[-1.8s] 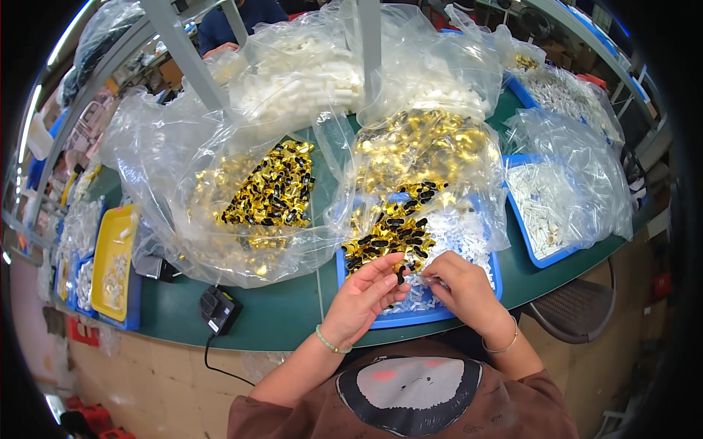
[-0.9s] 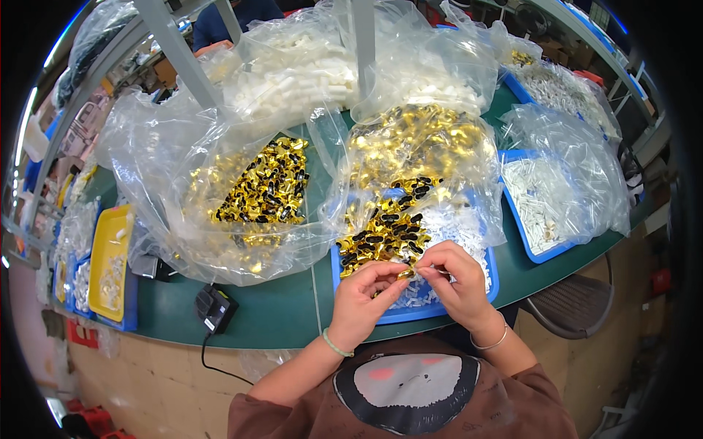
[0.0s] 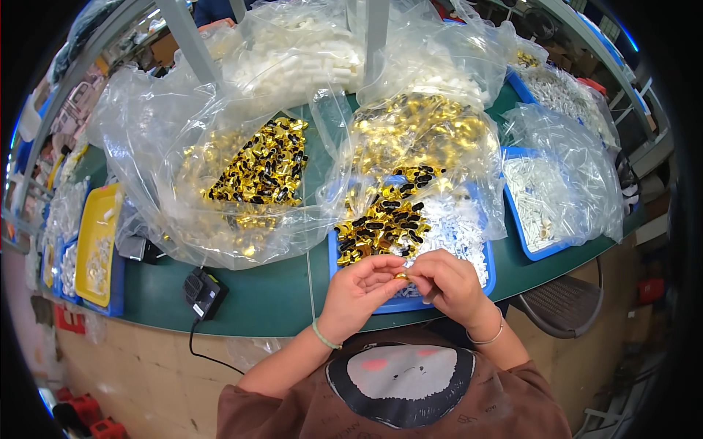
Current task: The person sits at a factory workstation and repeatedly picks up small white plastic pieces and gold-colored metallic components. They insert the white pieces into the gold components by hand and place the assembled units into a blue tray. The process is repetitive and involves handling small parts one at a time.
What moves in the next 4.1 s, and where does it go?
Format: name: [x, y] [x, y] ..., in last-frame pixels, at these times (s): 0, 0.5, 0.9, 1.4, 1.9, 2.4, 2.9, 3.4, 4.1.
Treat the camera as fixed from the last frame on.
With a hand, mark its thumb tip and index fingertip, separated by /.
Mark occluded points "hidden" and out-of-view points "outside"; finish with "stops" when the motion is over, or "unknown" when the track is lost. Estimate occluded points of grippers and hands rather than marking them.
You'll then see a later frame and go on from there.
gold and black metallic component: [401, 275] [396, 272] [387, 256] [387, 258] [399, 259] [398, 261] [400, 261] [400, 261] [387, 254]
left hand: [401, 284]/[402, 261] [397, 280]/[398, 257] [385, 264]/[387, 243] [377, 255]/[383, 238] [384, 256]/[398, 246] [385, 255]/[400, 246] [387, 258]/[404, 248] [393, 265]/[408, 250] [386, 268]/[399, 251]
right hand: [415, 281]/[414, 270] [420, 287]/[410, 269] [437, 264]/[435, 254] [427, 265]/[427, 258] [412, 272]/[414, 263] [405, 272]/[409, 264] [403, 272]/[411, 265] [409, 268]/[412, 255] [425, 269]/[427, 262]

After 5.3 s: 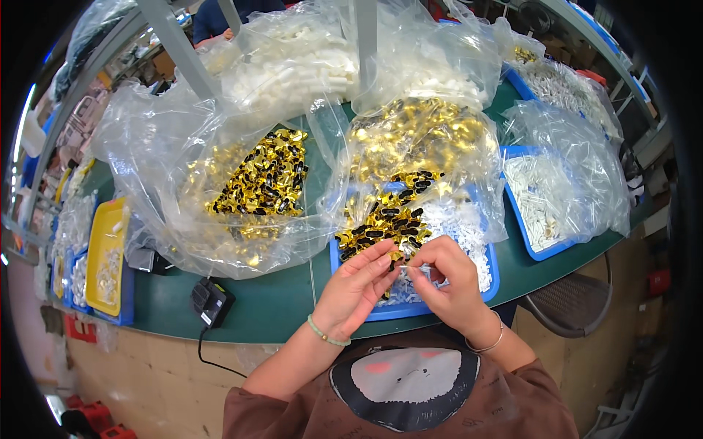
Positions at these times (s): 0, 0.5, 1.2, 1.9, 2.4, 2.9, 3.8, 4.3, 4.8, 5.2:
metal tweezers: hidden hidden hidden hidden hidden [456, 280] [458, 267] [438, 279] [437, 283] [431, 288]
left hand: [382, 258]/[390, 243] [387, 260]/[396, 248] [388, 262]/[399, 252] [389, 265]/[401, 255] [392, 275]/[402, 255] [394, 273]/[402, 259] [387, 269]/[400, 257] [386, 265]/[393, 244] [387, 269]/[391, 247] [389, 272]/[394, 251]
right hand: [412, 270]/[416, 264] [405, 273]/[411, 269] [406, 280]/[411, 271] [405, 280]/[412, 272] [407, 277]/[411, 267] [439, 265]/[430, 250] [455, 263]/[451, 261] [427, 283]/[432, 275] [425, 284]/[428, 277] [419, 289]/[421, 283]

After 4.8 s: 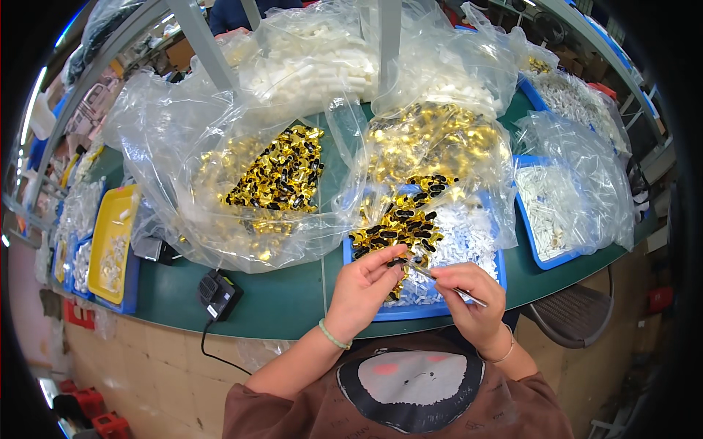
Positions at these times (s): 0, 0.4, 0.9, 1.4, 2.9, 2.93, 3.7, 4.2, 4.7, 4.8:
gold and black metallic component: hidden hidden hidden hidden [410, 261] [410, 261] [418, 266] [423, 264] stops
left hand: [399, 270]/[403, 248] [400, 273]/[406, 253] [292, 202]/[287, 173] [401, 284]/[407, 271] [406, 272]/[415, 256] [403, 271]/[414, 255] [414, 281]/[420, 261] [411, 268]/[423, 250] [416, 270]/[426, 248] [417, 270]/[427, 250]
right hand: [436, 286]/[441, 280] [430, 291]/[433, 284] [471, 266]/[464, 256] [431, 286]/[429, 275] [444, 266]/[449, 261] [443, 267]/[447, 262] [434, 271]/[438, 267] [430, 275]/[434, 268] stops

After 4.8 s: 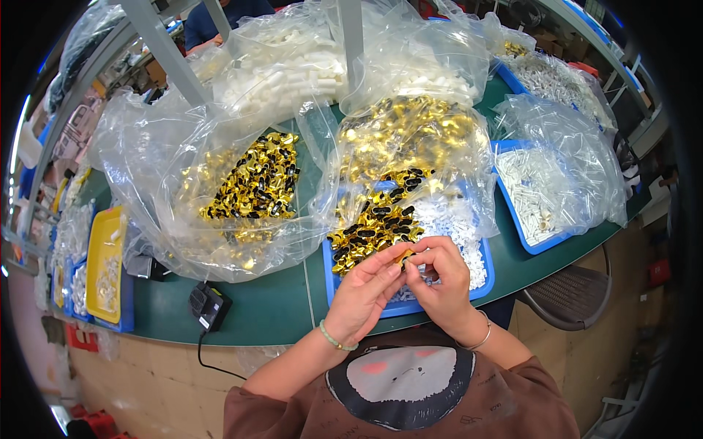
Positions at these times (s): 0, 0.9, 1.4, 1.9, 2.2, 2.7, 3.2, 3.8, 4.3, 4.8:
gold and black metallic component: [404, 257] [401, 264] [387, 254] [388, 255] [389, 256] [391, 258] [389, 263] [388, 260] [388, 261] [397, 263]
metal tweezers: hidden hidden [451, 269] [439, 272] [440, 273] [436, 285] [424, 294] [429, 283] [430, 285] [478, 283]
left hand: [397, 266]/[407, 245] [395, 268]/[404, 254] [382, 258]/[392, 245] [384, 260]/[390, 246] [385, 261]/[391, 247] [385, 261]/[393, 249] [383, 263]/[396, 253] [378, 261]/[394, 248] [378, 261]/[394, 250] [384, 268]/[396, 255]
right hand: [409, 266]/[416, 262] [436, 261]/[430, 259] [441, 273]/[444, 264] [424, 275]/[425, 265] [424, 274]/[426, 266] [418, 282]/[421, 274] [417, 295]/[417, 289] [415, 285]/[417, 276] [416, 285]/[418, 277] [450, 270]/[451, 266]

